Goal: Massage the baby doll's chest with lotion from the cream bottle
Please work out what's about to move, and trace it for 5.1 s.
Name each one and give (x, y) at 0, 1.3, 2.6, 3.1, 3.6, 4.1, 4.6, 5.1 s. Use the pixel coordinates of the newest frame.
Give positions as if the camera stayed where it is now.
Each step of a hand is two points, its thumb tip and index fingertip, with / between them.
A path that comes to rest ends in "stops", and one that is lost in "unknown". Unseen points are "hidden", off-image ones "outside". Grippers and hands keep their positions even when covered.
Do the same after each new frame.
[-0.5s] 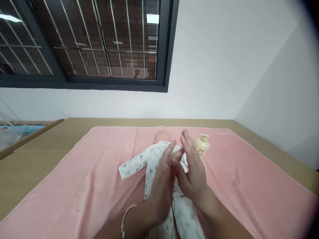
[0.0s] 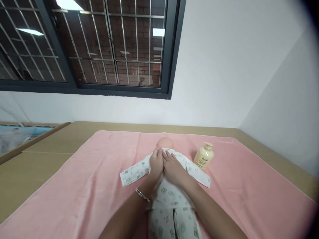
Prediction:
left hand: (160, 151)/(164, 150) (157, 154)/(160, 151) (161, 159)/(162, 151) (165, 166)/(164, 158) (165, 161)/(163, 153) (166, 163)/(162, 153) stops
right hand: (165, 168)/(159, 155) (166, 171)/(161, 161) (168, 166)/(166, 157) (170, 162)/(170, 153) (170, 168)/(168, 158) (172, 165)/(170, 156) stops

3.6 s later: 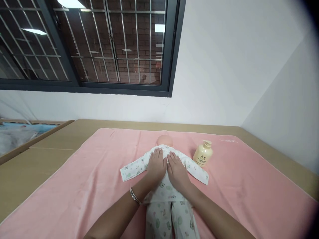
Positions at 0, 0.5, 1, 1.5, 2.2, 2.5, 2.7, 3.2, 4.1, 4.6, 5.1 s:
left hand: (164, 158)/(162, 151) (165, 160)/(161, 151) (166, 161)/(163, 150) (166, 161)/(163, 151) (167, 165)/(167, 157) (163, 159)/(161, 150) (164, 160)/(163, 152) stops
right hand: (169, 164)/(167, 155) (171, 162)/(169, 153) (171, 163)/(169, 154) (171, 163)/(169, 155) (176, 157)/(172, 151) (170, 169)/(167, 158) (170, 167)/(166, 158) (171, 167)/(168, 157) unknown

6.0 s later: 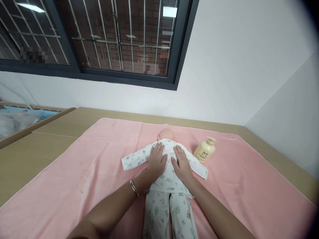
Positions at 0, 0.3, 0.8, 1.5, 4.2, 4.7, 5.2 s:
left hand: (165, 155)/(165, 146) (165, 155)/(165, 146) (165, 155)/(164, 145) (165, 153)/(163, 145) (162, 162)/(163, 152) unknown
right hand: (172, 157)/(173, 147) (172, 157)/(173, 147) (172, 159)/(173, 149) (170, 161)/(170, 151) (182, 166)/(179, 158) unknown

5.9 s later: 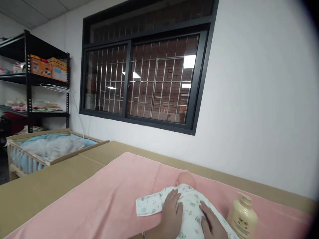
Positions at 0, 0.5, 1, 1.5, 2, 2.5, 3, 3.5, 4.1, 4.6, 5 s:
baby doll in white patterned pajamas: (188, 216) (186, 190) (188, 199) (194, 218) (192, 226) (193, 226) (193, 228) (192, 227) (193, 223) (189, 219) (191, 221)
left hand: (180, 205)/(181, 197) (188, 198)/(184, 186) (182, 194)/(180, 184) (189, 201)/(191, 193) (187, 193)/(189, 187) (188, 195)/(188, 186) (188, 195)/(188, 186) (186, 195)/(188, 188) (189, 199)/(189, 192) (186, 192)/(185, 184) (186, 194)/(187, 188)

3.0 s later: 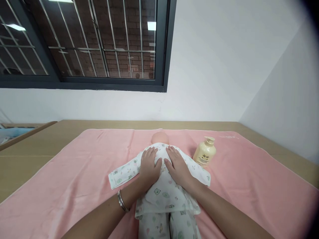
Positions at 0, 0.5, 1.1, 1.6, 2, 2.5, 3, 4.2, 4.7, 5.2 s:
baby doll in white patterned pajamas: (164, 186) (163, 186) (163, 181) (159, 179) (161, 181) (161, 180) (161, 181) (161, 185) (163, 180) (163, 180)
left hand: (159, 158)/(158, 150) (157, 159)/(158, 151) (160, 162)/(159, 154) (156, 156)/(155, 148) (156, 158)/(157, 151) (154, 159)/(154, 152) (154, 158)/(154, 150) (156, 156)/(154, 147) (181, 139)/(188, 141) (187, 130)/(200, 134)
right hand: (166, 159)/(166, 148) (166, 160)/(166, 150) (165, 160)/(167, 149) (165, 168)/(163, 154) (164, 158)/(165, 148) (165, 160)/(165, 151) (166, 159)/(168, 151) (164, 165)/(162, 152) (205, 142)/(205, 131) (200, 136)/(203, 136)

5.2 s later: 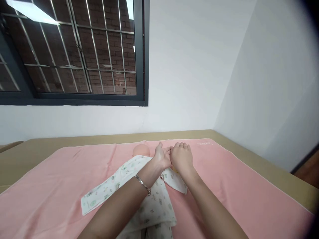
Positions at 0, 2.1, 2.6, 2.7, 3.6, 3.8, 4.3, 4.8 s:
baby doll in white patterned pajamas: (149, 199) (149, 199) (149, 199) (149, 199) (140, 202) (141, 200) (146, 201) (145, 199)
right hand: (174, 147)/(178, 146) (130, 219)/(131, 179) outside/(91, 234) outside/(95, 232) (134, 194)/(129, 178) (135, 185)/(130, 172) (140, 174)/(143, 161) (140, 174)/(140, 163)

